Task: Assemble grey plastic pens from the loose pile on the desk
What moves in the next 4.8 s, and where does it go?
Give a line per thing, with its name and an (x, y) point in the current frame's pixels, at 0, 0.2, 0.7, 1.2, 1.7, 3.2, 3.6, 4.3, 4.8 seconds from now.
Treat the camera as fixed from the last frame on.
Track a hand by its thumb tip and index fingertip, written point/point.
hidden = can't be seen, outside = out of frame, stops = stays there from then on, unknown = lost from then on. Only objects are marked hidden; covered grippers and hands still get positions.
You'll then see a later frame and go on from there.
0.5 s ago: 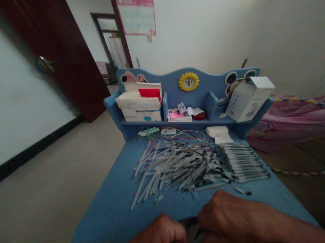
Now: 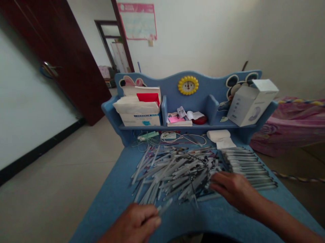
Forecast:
translucent grey pen barrel: (164, 208) hidden hidden hidden (183, 167) (176, 209) stops
thin black ink refill: hidden hidden (188, 137) (188, 138) hidden (191, 183) (190, 182) (194, 176) (192, 179)
left hand: (161, 220)/(153, 241) (172, 173)/(170, 177) (171, 159)/(170, 160) (166, 158)/(167, 158) (186, 161)/(191, 167) (190, 188)/(191, 201) stops
right hand: (213, 183)/(216, 188) (200, 160)/(200, 159) (197, 142)/(199, 145) (196, 144)/(197, 144) (186, 185)/(192, 191) (191, 172)/(196, 181) (191, 174)/(199, 183) (198, 177)/(197, 173) (191, 177)/(193, 180)

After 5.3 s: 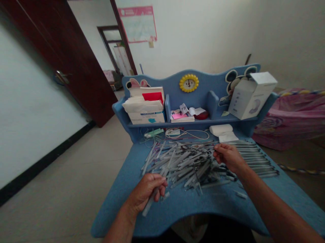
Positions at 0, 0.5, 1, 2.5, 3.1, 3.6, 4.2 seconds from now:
translucent grey pen barrel: (154, 194) (162, 182) (167, 174) (169, 160) (165, 159) hidden hidden
thin black ink refill: (206, 151) (197, 150) (195, 150) hidden (193, 149) (193, 149) hidden
left hand: (167, 179)/(167, 187) (167, 167)/(169, 172) (166, 163)/(168, 163) (170, 148)/(169, 152) (169, 152)/(170, 155) (178, 152)/(182, 149) (178, 153)/(179, 150)
right hand: (213, 147)/(217, 150) (203, 147)/(205, 149) (201, 149)/(201, 150) (175, 168)/(178, 180) (200, 161)/(200, 161) (201, 151)/(203, 151) (215, 129)/(213, 125)

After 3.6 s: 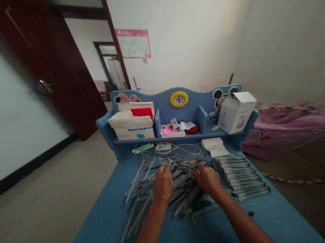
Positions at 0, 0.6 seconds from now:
right hand: (194, 171)/(197, 170) (207, 144)/(206, 140)

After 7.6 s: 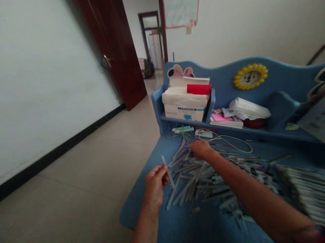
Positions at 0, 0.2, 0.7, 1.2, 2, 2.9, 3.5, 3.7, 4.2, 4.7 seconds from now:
translucent grey pen barrel: (168, 172) (169, 172) (180, 173) (196, 178) (202, 185) (212, 201) (224, 206) (222, 202) (232, 203) (236, 209)
thin black ink refill: hidden hidden hidden (235, 220) outside (222, 214) (229, 209) hidden hidden hidden
left hand: (168, 166)/(168, 169) (169, 166)/(169, 169) (180, 167)/(178, 169) (196, 172)/(192, 172) (199, 178)/(195, 177) (207, 196)/(203, 192) (214, 202)/(216, 200) (212, 201)/(216, 197) (220, 203)/(222, 199) (232, 211)/(231, 206)
right hand: (191, 154)/(191, 149) (198, 150)/(197, 149) (223, 158)/(220, 160) (232, 210)/(227, 208) (243, 242)/(235, 239) (239, 234)/(240, 237) (296, 222)/(271, 221) (298, 223)/(286, 223) outside outside

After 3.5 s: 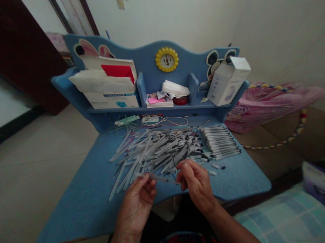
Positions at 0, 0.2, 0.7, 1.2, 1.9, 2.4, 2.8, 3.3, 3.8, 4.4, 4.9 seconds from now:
translucent grey pen barrel: (155, 178) (153, 175) (160, 173) (164, 175) (168, 180) (166, 182) (166, 183) (166, 184) stops
small black pen end plug: (223, 167) (223, 167) (226, 166) (224, 167) (191, 184) (188, 184) (187, 186) (187, 188) (187, 189) (185, 191) (187, 192)
left hand: (147, 179)/(146, 176) (145, 179)/(145, 174) (152, 177)/(150, 173) (161, 178)/(159, 175) (166, 181)/(163, 178) (164, 182)/(160, 179) (165, 183)/(160, 180) (165, 184)/(160, 181) (165, 184)/(161, 183) stops
right hand: (184, 163)/(177, 171) (191, 164)/(189, 167) (227, 166)/(223, 164) (227, 169)/(223, 169) (195, 187)/(191, 187) (192, 187)/(189, 189) (192, 188)/(188, 190) (190, 190)/(189, 193) (189, 193)/(189, 193) (188, 188)/(187, 204) (186, 194)/(185, 194)

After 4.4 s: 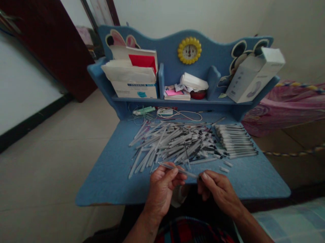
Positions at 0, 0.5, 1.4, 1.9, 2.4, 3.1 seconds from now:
left hand: (178, 169)/(174, 167) (179, 170)/(174, 169) (179, 171)/(175, 171) (178, 172)/(175, 172) (179, 171)/(177, 171) (182, 169)/(181, 168)
right hand: (201, 176)/(199, 190) (199, 181)/(197, 181) (200, 183)/(199, 195) (198, 186)/(197, 187) (197, 183)/(199, 200) (225, 168)/(223, 164)

